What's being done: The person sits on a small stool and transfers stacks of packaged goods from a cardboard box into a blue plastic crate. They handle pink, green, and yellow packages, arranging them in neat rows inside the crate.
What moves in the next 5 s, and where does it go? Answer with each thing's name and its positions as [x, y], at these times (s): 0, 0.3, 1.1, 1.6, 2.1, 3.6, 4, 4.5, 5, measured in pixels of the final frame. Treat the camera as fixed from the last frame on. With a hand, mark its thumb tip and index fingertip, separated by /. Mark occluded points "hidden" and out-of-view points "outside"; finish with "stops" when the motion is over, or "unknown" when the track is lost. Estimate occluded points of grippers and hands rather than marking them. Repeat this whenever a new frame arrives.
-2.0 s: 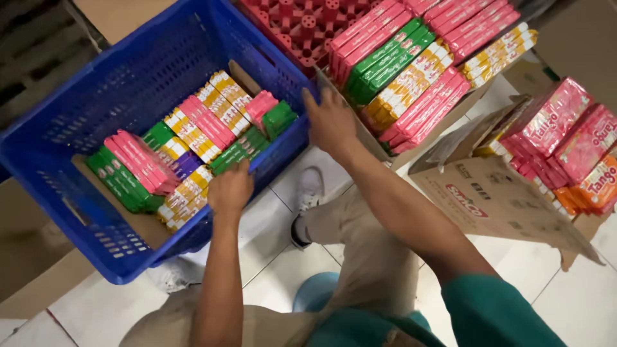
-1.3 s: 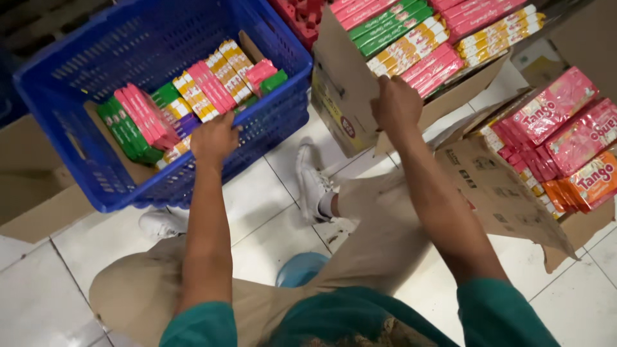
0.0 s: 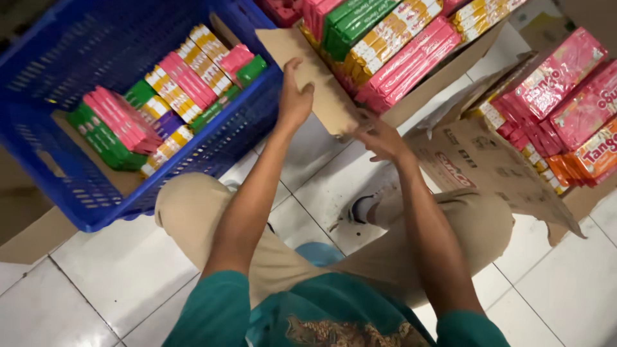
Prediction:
cardboard box of wafer packs: [395, 63] [393, 55] [380, 66] [381, 61] [392, 73] [386, 95] [365, 134] [355, 138] [349, 147]
left hand: [309, 87]/[302, 60] [313, 82]/[311, 57] [310, 89]/[309, 72] [313, 97]/[314, 81] [323, 137]/[307, 105] [312, 126]/[306, 122] [286, 159]/[281, 155] [279, 161]/[274, 155] [279, 154]/[270, 151]
right hand: [350, 128]/[358, 110] [385, 117]/[376, 122] [392, 99]/[400, 104] [390, 103]/[399, 114] [401, 127]/[413, 123] [390, 147]/[394, 142] [366, 183]/[374, 171] [364, 186]/[381, 158] [373, 173]/[372, 167]

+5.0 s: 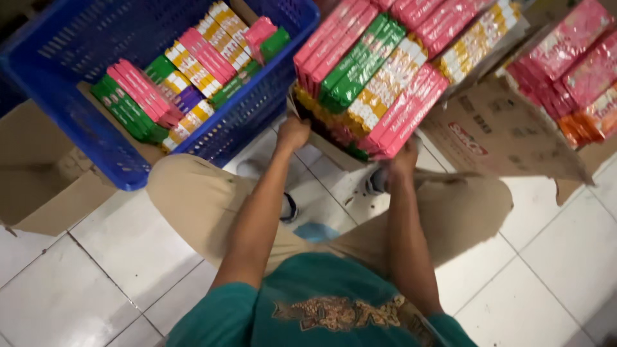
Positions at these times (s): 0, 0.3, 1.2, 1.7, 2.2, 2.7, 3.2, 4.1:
cardboard box of wafer packs: [390, 96] [393, 82] stops
stack of pink wafer packs: [405, 111] [408, 111] [409, 116] [409, 117] [407, 117] [330, 121] [144, 55] [148, 69]
left hand: [307, 120]/[296, 119] [309, 150]/[304, 138] [318, 184]/[318, 163] [311, 157]/[314, 139] [300, 163]/[307, 144] [293, 138]/[296, 102] [146, 45]/[102, 23] [174, 70]/[137, 53]
right hand: [399, 135]/[397, 131] [382, 112]/[422, 87] [374, 124]/[411, 93] [367, 133]/[411, 108] [379, 130]/[435, 106] [334, 178]/[368, 109] [194, 99]/[196, 95] [188, 98]/[193, 93]

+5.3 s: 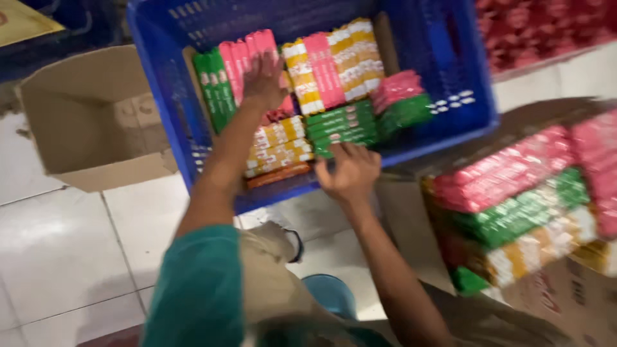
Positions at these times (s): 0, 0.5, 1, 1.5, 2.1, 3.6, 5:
stack of pink wafer packs: [265, 66] [271, 83] stops
stack of pink wafer packs: [503, 169] [503, 169] [508, 164] [493, 163] [434, 149] [268, 136] [254, 136]
left hand: [288, 91]/[283, 58] [380, 180]/[404, 147] [385, 200]/[396, 171] [371, 201]/[373, 174] [411, 144]/[415, 153] [263, 137]/[277, 117] [304, 159]/[297, 146]
right hand: [321, 161]/[329, 150] [402, 203]/[406, 187] [478, 170]/[501, 155] [483, 157]/[504, 141] [461, 175]/[512, 142] [333, 148]/[340, 148] [338, 157]/[340, 154]

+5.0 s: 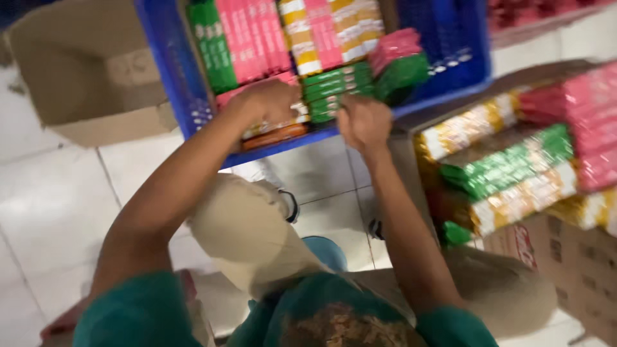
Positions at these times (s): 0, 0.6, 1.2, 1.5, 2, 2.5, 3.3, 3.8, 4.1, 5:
stack of pink wafer packs: [253, 94] [264, 91] stops
stack of green wafer packs: [508, 162] [499, 154] [501, 148] [495, 152] [460, 136] [291, 59] [266, 120] [266, 113] [273, 118] [274, 116]
left hand: [303, 116]/[297, 103] [359, 155]/[352, 119] [352, 153]/[351, 116] [350, 155]/[354, 115] [408, 133]/[394, 105] [289, 84]/[277, 11] [272, 118]/[273, 109] [264, 114]/[282, 89] [268, 126]/[284, 101] [342, 165]/[371, 129]
right hand: [337, 112]/[340, 110] [507, 156]/[526, 148] [479, 133]/[522, 123] [494, 138]/[529, 119] [478, 143]/[519, 117] [351, 95]/[349, 82] [332, 92]/[341, 92] [334, 94]/[344, 93] [335, 93]/[343, 93] [410, 149]/[419, 132]

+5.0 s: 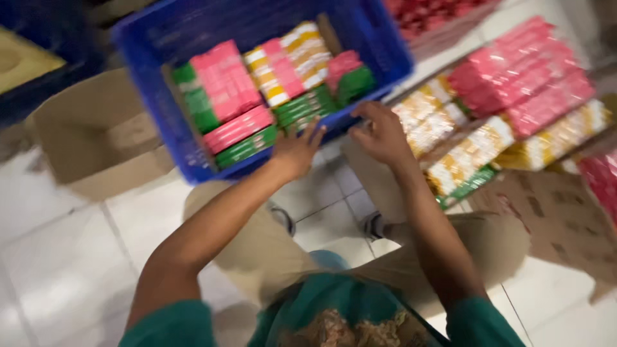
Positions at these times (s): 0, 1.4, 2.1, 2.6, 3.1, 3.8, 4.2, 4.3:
stack of yellow-white wafer packs: [469, 156] [347, 122] [208, 105] [208, 98] [206, 107] stops
stack of yellow-white wafer packs: [557, 137] [557, 137] [557, 137] [557, 137] [536, 121] [597, 120] [487, 57] [441, 68]
left hand: [307, 164]/[323, 128] [342, 126]/[335, 109] [217, 106]/[202, 107] [225, 105]/[195, 85] [345, 136]/[343, 96] [340, 151]/[337, 99] [368, 102]/[364, 86] [367, 99]/[369, 84]
right hand: [351, 130]/[353, 114] [362, 131]/[387, 92] [359, 148]/[364, 121] [385, 138]/[391, 110] [540, 99]/[560, 97] [567, 108]/outside [478, 79]/[521, 42] [439, 90]/[472, 48]

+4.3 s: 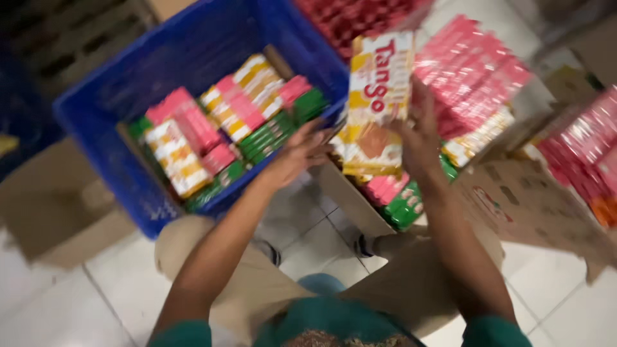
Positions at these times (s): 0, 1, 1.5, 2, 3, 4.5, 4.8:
stack of yellow-white wafer packs: [378, 104] [244, 146] [253, 146] [247, 147] stops
stack of pink wafer packs: [485, 94] [485, 94] [485, 94] [493, 102] [324, 105] [270, 124] [270, 124]
left hand: [321, 137]/[324, 119] [247, 144]/[244, 149] [269, 131]/[265, 120] [322, 144]/[325, 119] [324, 128]/[325, 116] [330, 131]/[319, 112] [328, 140]/[317, 112]
right hand: [383, 122]/[408, 78] [365, 120]/[361, 114] [505, 96]/[515, 88] [470, 100]/[493, 99] [340, 122]/[344, 93] [450, 73]/[468, 56] [457, 75]/[461, 68]

